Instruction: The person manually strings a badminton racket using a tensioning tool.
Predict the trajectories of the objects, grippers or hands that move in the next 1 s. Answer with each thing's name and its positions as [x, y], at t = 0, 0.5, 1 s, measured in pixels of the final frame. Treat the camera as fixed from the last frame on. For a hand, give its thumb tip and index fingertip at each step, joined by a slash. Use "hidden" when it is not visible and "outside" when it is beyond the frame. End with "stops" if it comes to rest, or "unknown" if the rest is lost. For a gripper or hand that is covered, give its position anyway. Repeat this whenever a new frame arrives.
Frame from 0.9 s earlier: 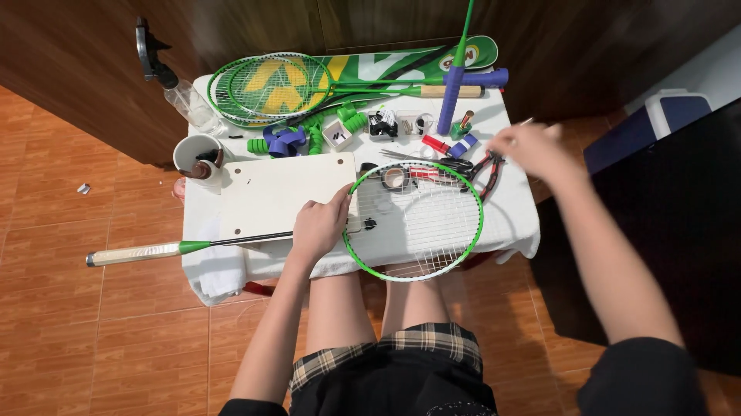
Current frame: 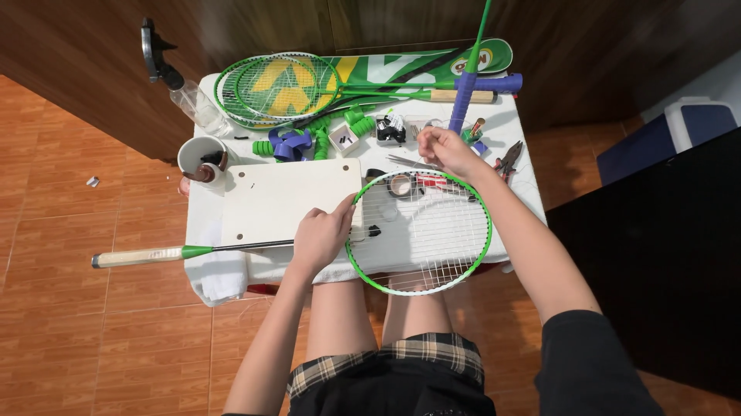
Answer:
left hand: [351, 210]/[354, 194] [424, 166]/[420, 156] [413, 137]/[417, 147]
right hand: [421, 138]/[424, 149] [441, 143]/[430, 141] [454, 181]/[444, 187]

